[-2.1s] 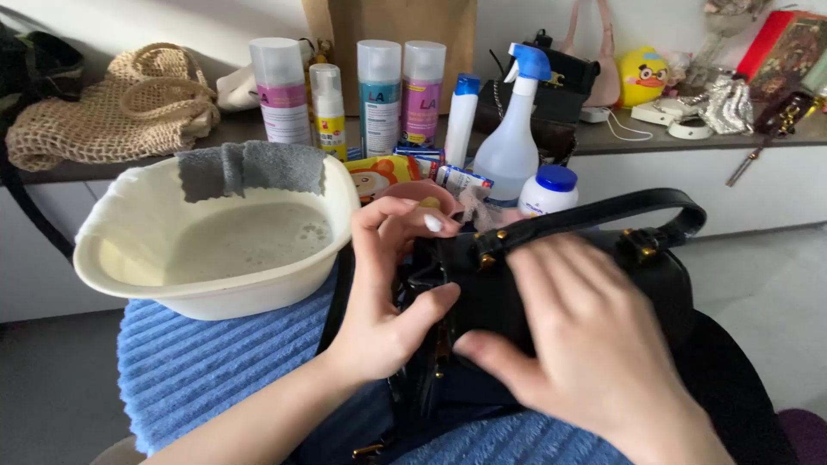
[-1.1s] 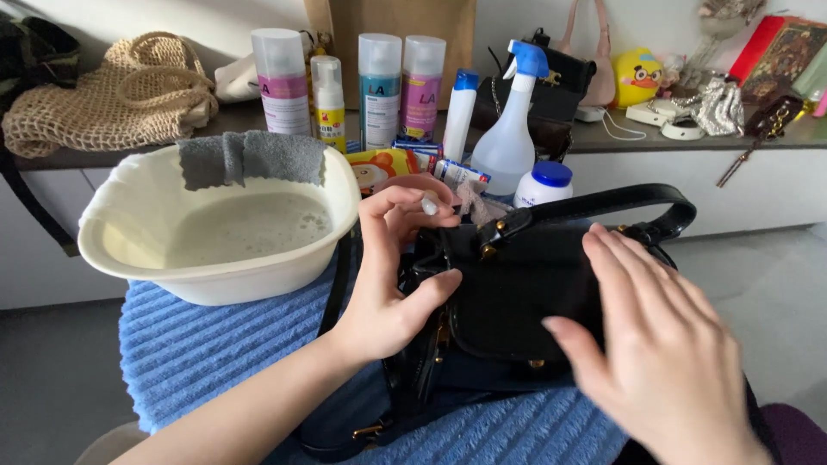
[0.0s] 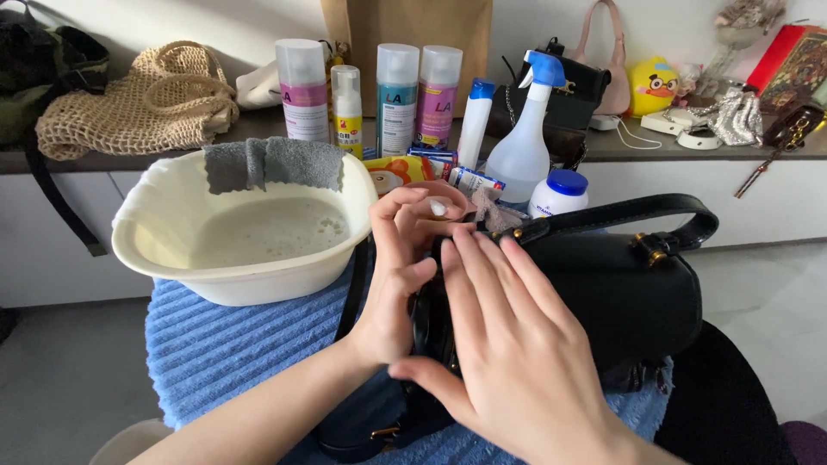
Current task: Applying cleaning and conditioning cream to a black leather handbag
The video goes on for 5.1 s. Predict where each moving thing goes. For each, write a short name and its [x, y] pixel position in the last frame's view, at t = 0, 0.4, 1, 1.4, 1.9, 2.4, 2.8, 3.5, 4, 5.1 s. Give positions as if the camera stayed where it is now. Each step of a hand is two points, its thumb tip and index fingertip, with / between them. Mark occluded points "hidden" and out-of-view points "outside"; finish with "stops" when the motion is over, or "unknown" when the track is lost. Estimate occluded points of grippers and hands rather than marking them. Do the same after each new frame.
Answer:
black leather handbag with gold zippers: [556, 316] [562, 319] [568, 322] [568, 315] [567, 318] [568, 320] [564, 320] [573, 321] [531, 270] [473, 261]
left hand: [432, 263]/[424, 202] [442, 248]/[430, 204] [487, 275]/[442, 206] [489, 275]/[441, 208] [492, 276]/[445, 208] [492, 279]/[447, 207] [493, 280]/[447, 206] [493, 278]/[450, 204] [502, 200]/[466, 106] [451, 175]/[392, 117]
right hand: [387, 369]/[448, 245] [407, 383]/[446, 258] [671, 354]/[664, 296] [664, 302]/[679, 265] [543, 271]/[510, 245] [565, 248]/[597, 238] [634, 246]/[637, 234] [700, 187]/[678, 182] [641, 67]/[622, 79] [503, 152]/[505, 119]

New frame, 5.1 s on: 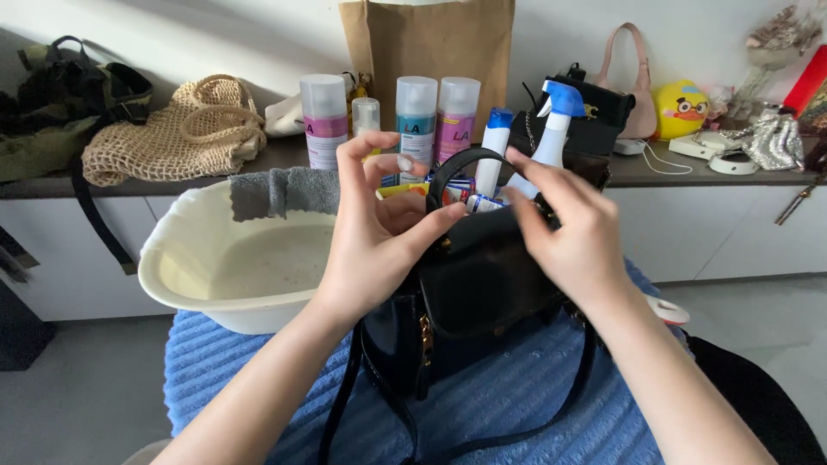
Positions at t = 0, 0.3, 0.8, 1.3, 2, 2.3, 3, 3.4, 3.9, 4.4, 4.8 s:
black leather handbag with gold zippers: [478, 297] [470, 303] [474, 305] [475, 304] [468, 298] [470, 296] [506, 311] [493, 298] [487, 300] stops
left hand: [456, 211]/[397, 155] [459, 211]/[401, 154] [445, 205]/[422, 162] [479, 257]/[433, 167] [461, 240]/[429, 171] [462, 238]/[415, 152] [430, 128]/[377, 90] [444, 154]/[375, 102] [446, 159]/[378, 106] [432, 149]/[363, 102] [424, 147]/[361, 105]
right hand: [511, 187]/[512, 155] [476, 234]/[479, 198] [469, 221]/[480, 170] [560, 173]/[551, 153] [522, 347]/[495, 228] [561, 216]/[554, 198] [519, 89]/[533, 98] [499, 132]/[507, 109] [465, 154]/[464, 126] [524, 169]/[506, 142] [487, 187]/[469, 151]

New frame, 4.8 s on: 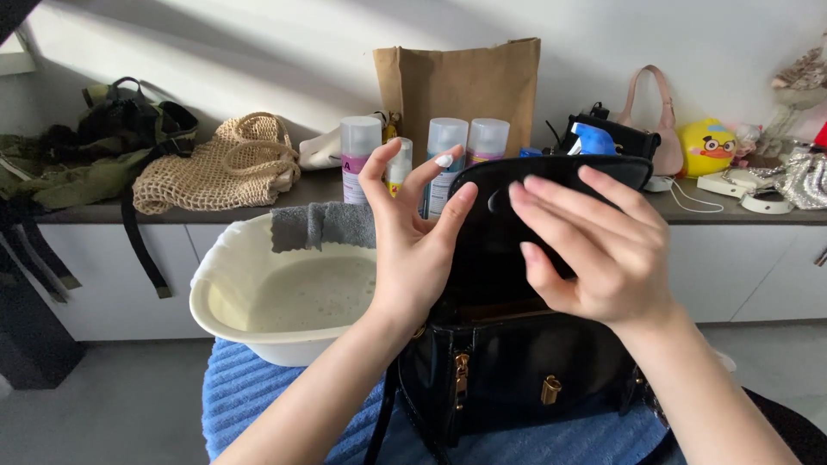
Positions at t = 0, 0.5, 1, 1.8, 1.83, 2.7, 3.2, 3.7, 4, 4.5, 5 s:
black leather handbag with gold zippers: [530, 346] [528, 347] [523, 341] [522, 344] [523, 344] [522, 345] [522, 346] [515, 346] stops
left hand: [469, 193]/[409, 153] [454, 193]/[415, 155] [449, 198]/[421, 159] [447, 203]/[418, 162] [447, 203]/[419, 163] [442, 203]/[411, 167] [446, 200]/[402, 149] [508, 175]/[450, 110] [477, 163]/[448, 121] [485, 180]/[443, 125] [468, 180]/[440, 135]
right hand: [533, 234]/[514, 199] [492, 267]/[470, 241] [483, 241]/[467, 199] [494, 264]/[470, 231] [492, 260]/[471, 219] [486, 282]/[460, 236] [477, 294]/[452, 246] [474, 292]/[455, 240] [471, 280]/[459, 211] [476, 252]/[511, 158] [444, 292]/[460, 199]

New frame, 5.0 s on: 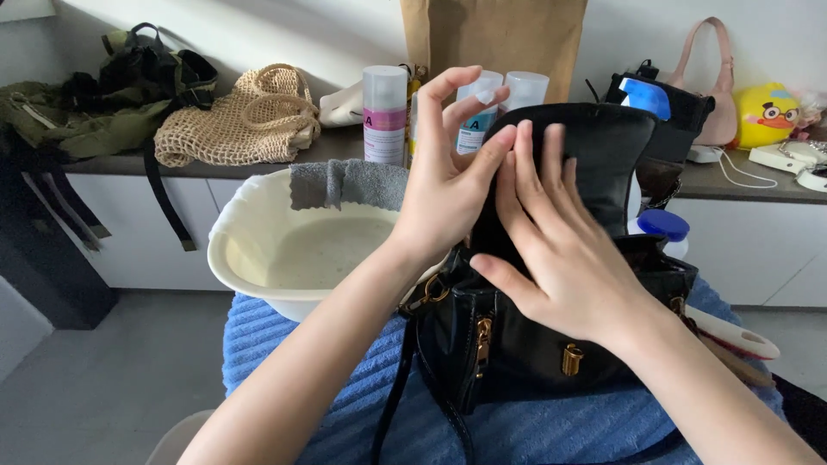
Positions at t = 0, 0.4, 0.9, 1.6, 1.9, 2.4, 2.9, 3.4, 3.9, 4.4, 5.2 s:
black leather handbag with gold zippers: [545, 314] [551, 319] [556, 314] [555, 315] [558, 312] [559, 314] [563, 319] [563, 317] [562, 317] [560, 314] [564, 321]
left hand: [507, 134]/[479, 80] [515, 138]/[486, 84] [543, 145]/[511, 81] [547, 152]/[517, 87] [542, 146]/[509, 79] [500, 135]/[465, 93] [495, 135]/[463, 97] [497, 138]/[466, 99] [501, 140]/[470, 102] [503, 140]/[472, 103] [488, 138]/[465, 109]
right hand: [472, 258]/[497, 156] [503, 207]/[590, 145] [534, 213]/[571, 142] [529, 213]/[567, 135] [564, 206]/[594, 138] [562, 185]/[595, 134] [525, 221]/[568, 132] [530, 207]/[588, 118] [537, 195]/[601, 124] [535, 205]/[593, 117] [503, 275]/[470, 219]

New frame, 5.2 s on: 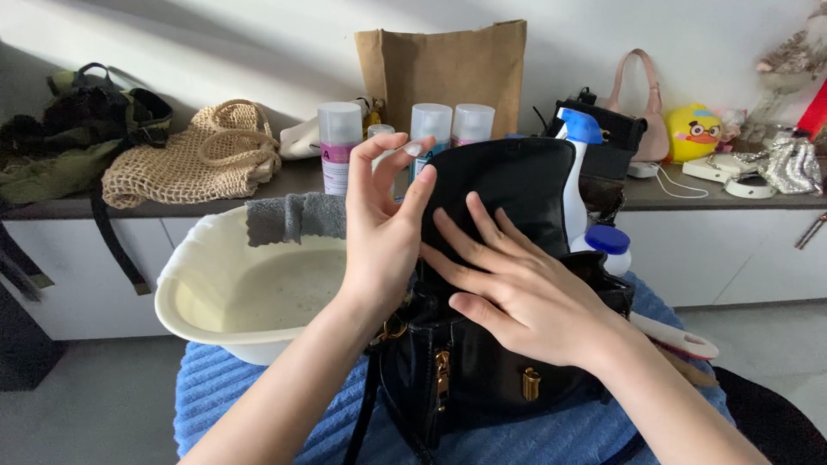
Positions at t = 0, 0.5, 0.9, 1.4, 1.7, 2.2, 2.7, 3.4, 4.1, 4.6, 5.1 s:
black leather handbag with gold zippers: [509, 341] [511, 338] [503, 335] [507, 343] [506, 344] [504, 343] [498, 332] [500, 337] [489, 337] [496, 336] [498, 334]
left hand: [427, 172]/[403, 146] [435, 177]/[413, 149] [439, 184]/[410, 153] [438, 182]/[409, 152] [439, 186]/[408, 154] [436, 180]/[407, 150] [452, 184]/[421, 150] [434, 178]/[403, 149] [458, 195]/[438, 155] [454, 188]/[423, 147] [434, 193]/[387, 149]
right hand: [452, 300]/[418, 248] [463, 243]/[526, 204] [453, 277]/[461, 235] [475, 285]/[442, 284] [568, 236]/[545, 277] [446, 334]/[437, 295] [495, 232]/[535, 218] [424, 303]/[477, 242] [439, 270]/[456, 221] [535, 242]/[547, 202] [543, 247]/[527, 214]

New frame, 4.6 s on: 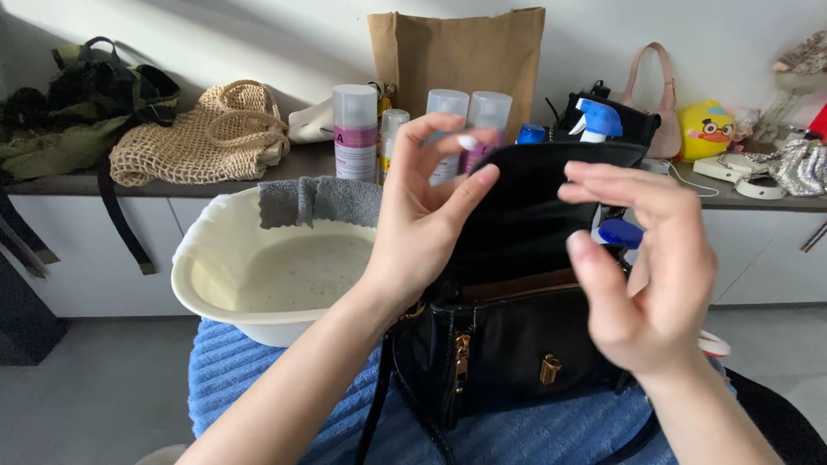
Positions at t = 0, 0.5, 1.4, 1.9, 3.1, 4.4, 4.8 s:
left hand: [489, 173]/[459, 129] [463, 179]/[417, 131] [489, 246]/[481, 221] [479, 243]/[468, 219] [475, 241]/[462, 214] [483, 267]/[472, 220] [484, 268]/[470, 220]
right hand: [577, 230]/[592, 189] [580, 237]/[562, 202] [521, 402]/[504, 349] [527, 377]/[518, 317] [502, 386]/[482, 337] [571, 383]/[551, 335] [584, 370]/[564, 320]

